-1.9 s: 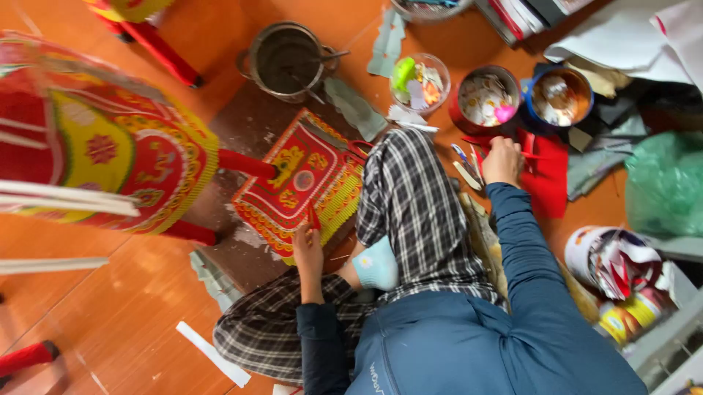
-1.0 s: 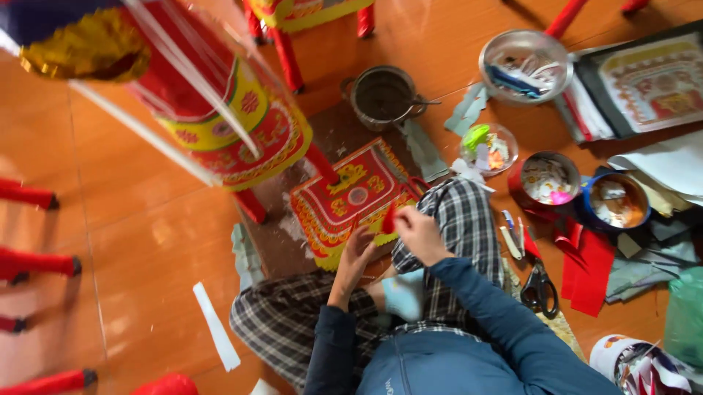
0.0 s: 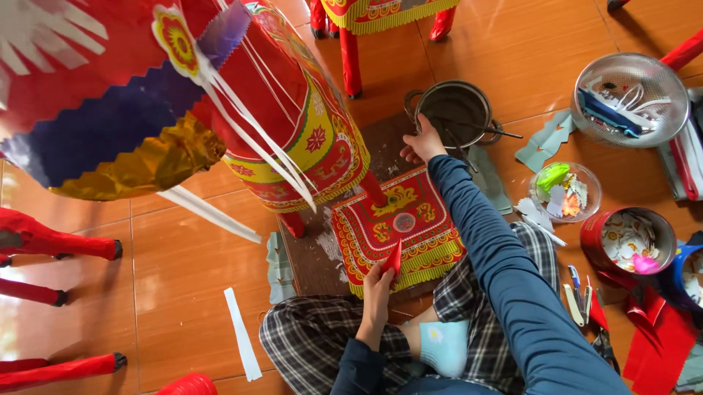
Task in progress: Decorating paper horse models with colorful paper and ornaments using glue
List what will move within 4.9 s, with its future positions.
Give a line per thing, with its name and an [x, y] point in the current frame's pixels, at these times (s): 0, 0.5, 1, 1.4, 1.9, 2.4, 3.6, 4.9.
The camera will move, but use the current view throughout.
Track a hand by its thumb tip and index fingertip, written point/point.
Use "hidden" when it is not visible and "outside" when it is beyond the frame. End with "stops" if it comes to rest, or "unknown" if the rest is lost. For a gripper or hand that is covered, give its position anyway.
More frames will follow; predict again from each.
folded red paper ear: [393, 260] [405, 261] [413, 326] [416, 317] [419, 299] [421, 298] [428, 297] [378, 253]
left hand: [391, 269]/[396, 261] [395, 271]/[397, 272] [414, 321]/[414, 325] [415, 323]/[417, 323] [418, 304]/[419, 309] [422, 304]/[421, 308] [426, 304]/[425, 308] [367, 268]/[370, 262]
right hand: [408, 138]/[419, 115] [430, 220]/[418, 220] [428, 336]/[428, 334] [454, 326]/[459, 326] [508, 224]/[500, 228] [562, 177]/[558, 170] [591, 181]/[613, 160] [420, 280]/[400, 255]

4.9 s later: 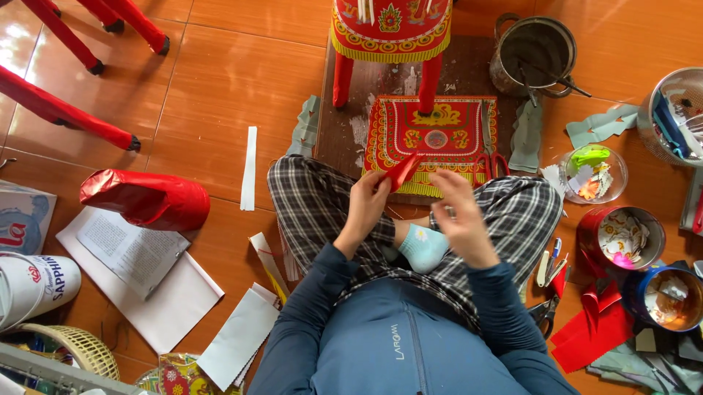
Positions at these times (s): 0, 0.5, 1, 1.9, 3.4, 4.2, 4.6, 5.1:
folded red paper ear: [403, 171] [402, 175] [405, 173] [416, 193] [403, 160] [420, 163] stops
thin dark glue stick: [525, 82] [525, 82] [525, 82] [525, 82] [525, 82] [525, 82] [524, 94] [523, 111]
left hand: [388, 180]/[391, 176] [403, 184]/[403, 176] [399, 186]/[402, 178] [407, 201]/[410, 198] [400, 166]/[397, 161] [405, 191]/[420, 181] [403, 175]/[416, 163] [393, 185]/[412, 171]
right hand: [433, 206]/[428, 175] [408, 205]/[404, 174] [403, 209]/[400, 178] [417, 193]/[421, 186] [586, 194]/[600, 188] [621, 191]/[624, 184] [541, 112]/[562, 98] [516, 135]/[526, 124]

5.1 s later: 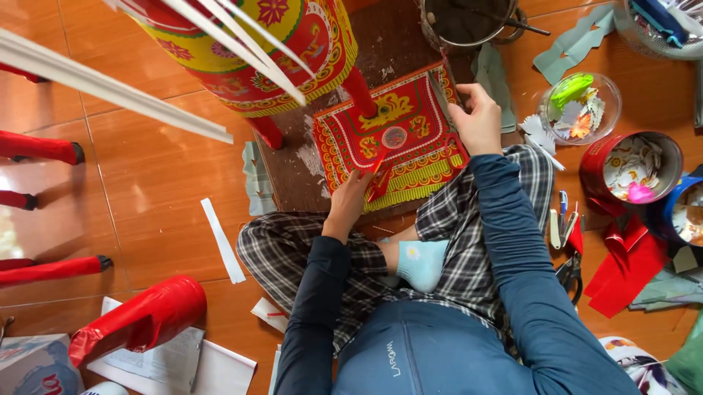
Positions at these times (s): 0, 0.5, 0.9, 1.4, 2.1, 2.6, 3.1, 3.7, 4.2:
folded red paper ear: [381, 184] [381, 184] [381, 184] hidden hidden [330, 179] [332, 162] [340, 168] hidden
folded red paper ear: [376, 166] [371, 165] [371, 169] [359, 168] [311, 165] [309, 162] [325, 161] [326, 163] hidden
thin dark glue stick: [450, 75] [447, 77] [444, 58] [435, 114] [376, 180] [378, 179] [391, 171] [388, 177] [453, 101]
left hand: [358, 193]/[370, 172] [360, 188]/[366, 172] [368, 195]/[376, 183] [360, 189]/[363, 185] [327, 168]/[335, 166] [322, 170]/[331, 172] [334, 171]/[343, 176] [338, 175]/[345, 183] [351, 167]/[356, 168]
right hand: [451, 106]/[457, 89] [458, 97]/[451, 88] [452, 90]/[454, 78] [442, 126]/[433, 121] [411, 203]/[399, 192] [416, 202]/[403, 195] [432, 182]/[422, 177] [422, 194]/[415, 185] [470, 114]/[463, 102]

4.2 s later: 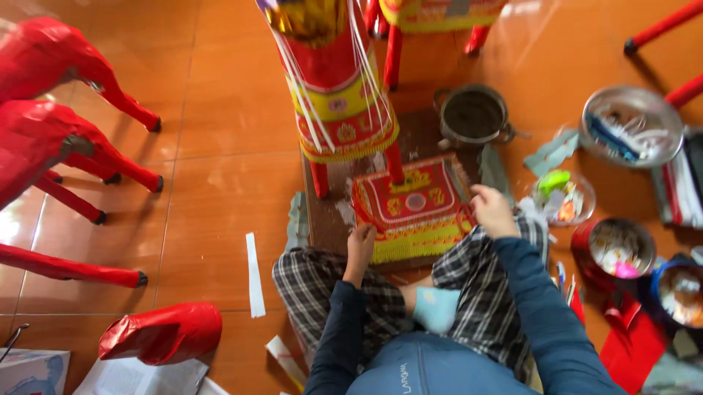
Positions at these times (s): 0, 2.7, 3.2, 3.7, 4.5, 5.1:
thin dark glue stick: [464, 184] [495, 151] stops
left hand: [374, 229]/[377, 231] outside outside outside outside unknown
right hand: [477, 199]/[470, 190] outside outside outside outside outside

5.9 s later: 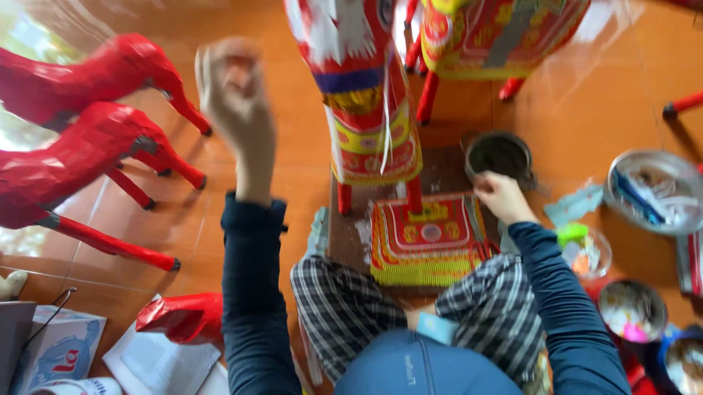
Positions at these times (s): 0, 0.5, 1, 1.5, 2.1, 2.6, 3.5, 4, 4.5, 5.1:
stack of lime green paper flowers: [571, 235] [571, 235] [571, 235] [571, 235] [593, 251] [591, 253] [462, 281] [454, 287] [454, 266] [452, 259]
small white paper flower: hidden hidden hidden hidden hidden hidden [427, 275] [501, 268] [580, 261] [580, 261]
left hand: [261, 62]/[251, 54] [341, 234]/[340, 228] [340, 235]/[340, 236] [372, 266]/[378, 263] [409, 283]/[412, 279] [431, 288]/[437, 284] [439, 278]/[446, 275] [437, 282]/[445, 275] [434, 264]/[441, 258] [441, 278]/[439, 260]
right hand: [476, 191]/[475, 185] [437, 249]/[436, 246] [460, 234]/[461, 240] [573, 287]/[573, 286] [591, 261]/[592, 260] [589, 268]/[587, 266] [463, 268]/[464, 254] [491, 263]/[483, 251] [536, 258]/[538, 253] [446, 274]/[446, 273]

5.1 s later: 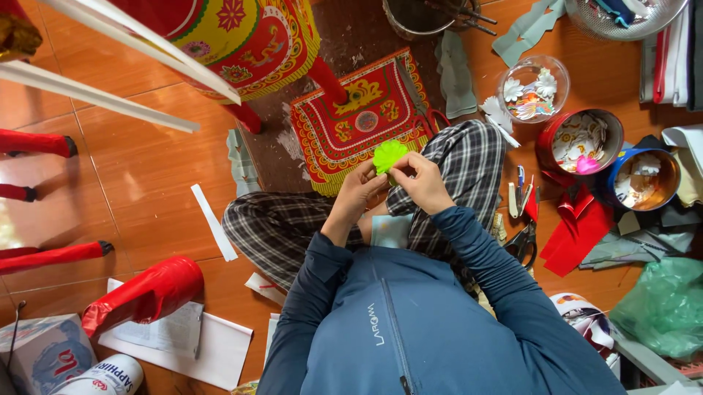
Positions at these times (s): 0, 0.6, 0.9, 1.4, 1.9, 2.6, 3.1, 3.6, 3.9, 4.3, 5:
thin dark glue stick: [466, 19] [466, 19] [466, 19] [466, 19] [466, 19] [466, 19] [466, 19] outside [416, 41] [418, 63] [367, 171]
lime green paper flower: hidden hidden hidden [344, 153] [388, 173] [382, 171] [386, 182] [361, 190] [369, 176] [355, 168] [333, 153]
stack of lime green paper flowers: [390, 157] [393, 167] [391, 168] [406, 155] [402, 174] [530, 147] [528, 166] stops
left hand: [387, 176]/[383, 154] [385, 174]/[388, 165] [390, 173]/[391, 165] [332, 161]/[335, 154] [381, 176]/[385, 169] [383, 172]/[367, 151] [380, 183]/[371, 172] [353, 183]/[353, 176] [356, 174]/[357, 165] [340, 171]/[342, 160] [319, 162]/[324, 151]
right hand: [391, 170]/[391, 169] [385, 169]/[390, 168] [389, 168]/[391, 167] [419, 152]/[423, 151] [401, 171]/[399, 166] [545, 147]/[551, 129] [467, 46]/[464, 48] [458, 31]/[460, 22] [424, 76]/[423, 59] [423, 72]/[416, 71] [400, 184]/[388, 176]

